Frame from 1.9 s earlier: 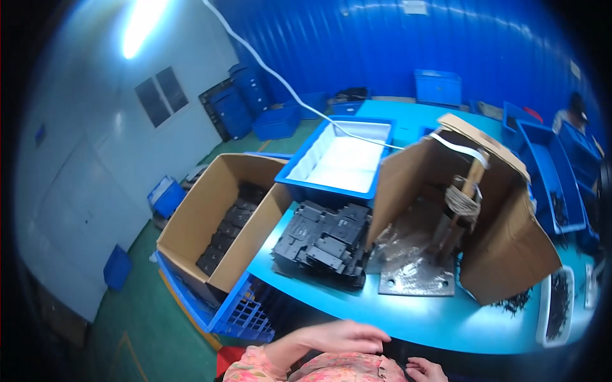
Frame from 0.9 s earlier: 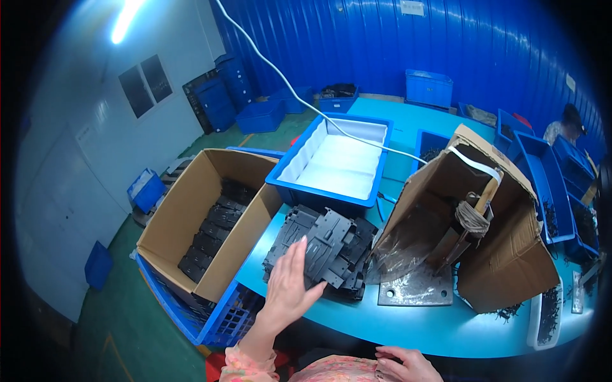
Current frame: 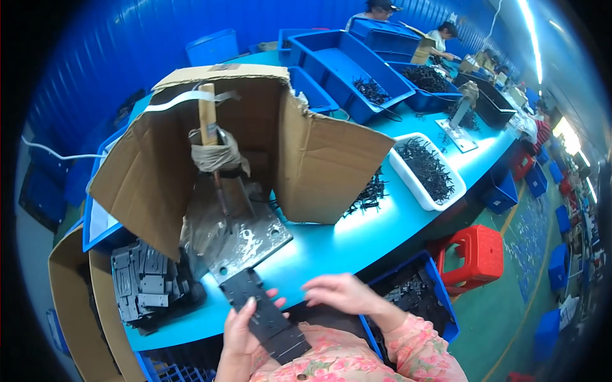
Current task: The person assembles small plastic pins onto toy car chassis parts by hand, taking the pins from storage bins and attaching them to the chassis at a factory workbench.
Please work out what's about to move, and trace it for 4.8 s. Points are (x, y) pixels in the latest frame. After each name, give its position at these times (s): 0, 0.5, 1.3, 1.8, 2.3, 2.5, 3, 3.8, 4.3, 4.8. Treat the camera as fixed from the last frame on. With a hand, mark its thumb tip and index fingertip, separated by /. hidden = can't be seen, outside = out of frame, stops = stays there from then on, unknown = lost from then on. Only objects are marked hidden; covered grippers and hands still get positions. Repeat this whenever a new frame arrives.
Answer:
black toy car chassis: (265, 316) (265, 311) (270, 315) (279, 316) (282, 317) (282, 317) (282, 317) (286, 321) (276, 322) (277, 323)
small black plastic pin: hidden (383, 206) (334, 238) (282, 278) (265, 289) (266, 287) (268, 287) (270, 290) stops
left hand: (252, 300)/(260, 287) (249, 293)/(261, 287) (265, 298)/(276, 292) (282, 302)/(280, 284) (281, 300)/(261, 276) (282, 299)/(266, 276) (282, 300)/(275, 280) (287, 305)/(277, 283) (262, 290)/(270, 287) (263, 292)/(268, 288)
right hand: (313, 294)/(306, 293) (387, 212)/(389, 207) (338, 245)/(341, 235) (292, 284)/(283, 272) (279, 291)/(264, 281) (280, 290)/(265, 279) (283, 290)/(267, 282) (283, 294)/(275, 289) (293, 283)/(282, 274) (287, 293)/(279, 286)

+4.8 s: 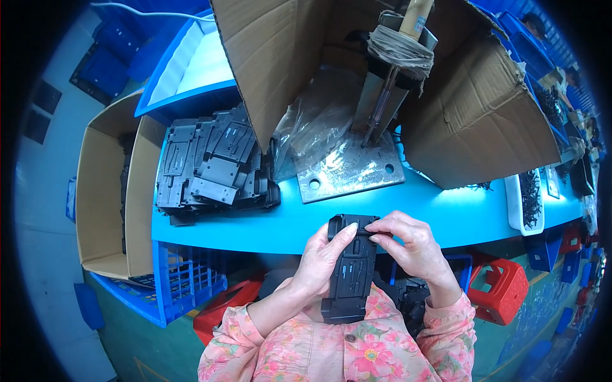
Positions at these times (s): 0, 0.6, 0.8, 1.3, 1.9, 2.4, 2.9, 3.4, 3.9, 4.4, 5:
black toy car chassis: (351, 269) (351, 274) (350, 274) (357, 248) (368, 258) (362, 259) (359, 252) (357, 230) (362, 215) stops
small black plastic pin: (363, 232) (367, 238) (366, 237) (360, 204) (370, 213) (363, 213) (358, 205) (363, 185) (372, 170) stops
left hand: (352, 228)/(356, 225) (354, 239)/(358, 230) (355, 242)/(357, 230) (351, 218)/(355, 208) (339, 208)/(339, 191) (335, 205)/(349, 207) (330, 197)/(344, 202) (338, 174)/(351, 180) (345, 157)/(363, 164) stops
right hand: (376, 240)/(373, 229) (378, 248)/(376, 238) (379, 247)/(375, 238) (362, 244)/(372, 202) (405, 214)/(366, 209) (384, 212)/(372, 211) (383, 199)/(369, 204) (390, 183)/(376, 184) (401, 175)/(387, 173) (404, 174)/(389, 172) (405, 173)/(390, 174)

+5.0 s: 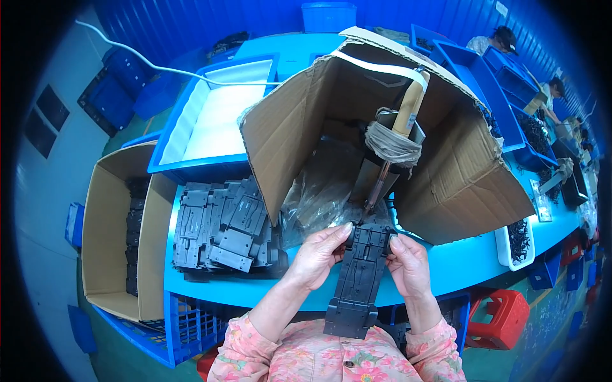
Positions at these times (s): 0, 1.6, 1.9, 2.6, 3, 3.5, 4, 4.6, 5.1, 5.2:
black toy car chassis: (360, 280) (358, 280) (358, 280) (342, 275) (334, 271) stops
small black plastic pin: (370, 239) (369, 239) (369, 239) (351, 237) stops
right hand: (397, 240)/(383, 241) (394, 243)/(384, 242) (394, 243)/(384, 243) (377, 240)/(364, 235) (374, 237)/(360, 231) (375, 239)/(362, 233) stops

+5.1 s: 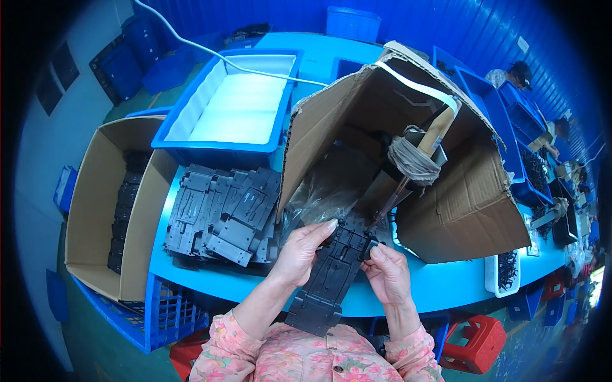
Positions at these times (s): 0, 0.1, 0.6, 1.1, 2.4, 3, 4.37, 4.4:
black toy car chassis: (332, 276) (331, 276) (346, 287) (357, 280) (368, 272) (368, 271) (342, 263) (339, 262)
small black plastic pin: (352, 240) (351, 240) (350, 247) (363, 240) (378, 229) (379, 229) (360, 225) (359, 224)
right hand: (376, 252)/(365, 246) (376, 252)/(365, 246) (377, 248)/(367, 249) (387, 238)/(378, 240) (405, 231)/(392, 229) (405, 231)/(392, 229) (389, 234)/(377, 232) (388, 233)/(376, 230)

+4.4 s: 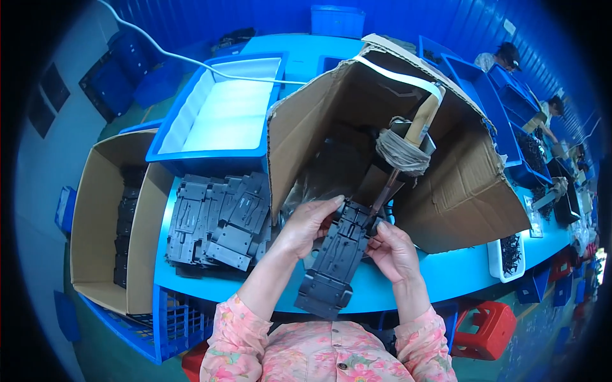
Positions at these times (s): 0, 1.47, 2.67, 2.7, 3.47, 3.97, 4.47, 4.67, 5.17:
black toy car chassis: (339, 259) (333, 256) (331, 264) (330, 267) (324, 310) (315, 296) (317, 296) (317, 296) (313, 291)
left hand: (339, 198)/(345, 211) (338, 194)/(345, 205) (339, 200)/(346, 213) (339, 203)/(346, 216) (300, 261)/(342, 268) (279, 257)/(330, 263) (283, 254)/(332, 262) (285, 253)/(331, 265) (281, 248)/(330, 264)
right hand: (386, 227)/(373, 225) (383, 227)/(369, 222) (381, 231)/(370, 228) (380, 235)/(369, 232) (356, 350)/(342, 345) outside outside outside (394, 370)/(392, 361)

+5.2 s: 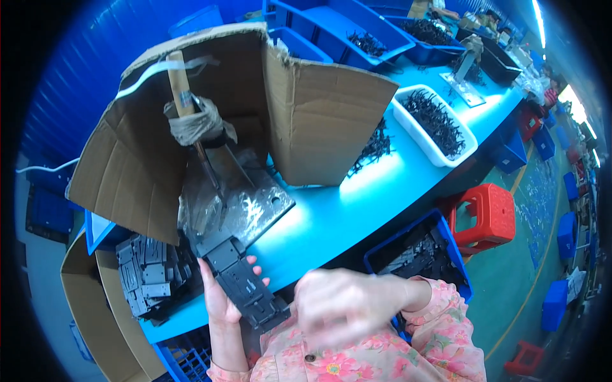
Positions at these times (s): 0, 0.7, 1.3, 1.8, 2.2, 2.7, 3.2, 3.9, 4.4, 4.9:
black toy car chassis: (245, 285) (247, 288) (250, 280) (242, 287) (241, 282) (242, 284) (243, 288) (258, 297) (268, 293) (269, 293)
small black plastic pin: hidden (396, 136) (321, 221) (372, 176) (367, 168) stops
black T-shaped plastic pin: hidden hidden hidden hidden hidden (466, 121) (464, 112) (301, 234) (256, 264) (250, 273)
left hand: (197, 262)/(244, 253) (202, 265)/(239, 254) (208, 261)/(252, 253) (201, 264)/(241, 261) (200, 265)/(236, 257) (201, 264)/(237, 256) (200, 267)/(234, 259) (220, 273)/(265, 267) (232, 269)/(271, 256) (234, 266)/(270, 257)
right hand: (319, 342)/(315, 332) (402, 146)/(405, 148) (338, 215)/(338, 211) (385, 172)/(387, 167) (450, 132)/(451, 124) (472, 122)/(472, 116) (471, 124)/(473, 116) (314, 240)/(308, 225) (276, 273)/(258, 255) (269, 280)/(251, 264)

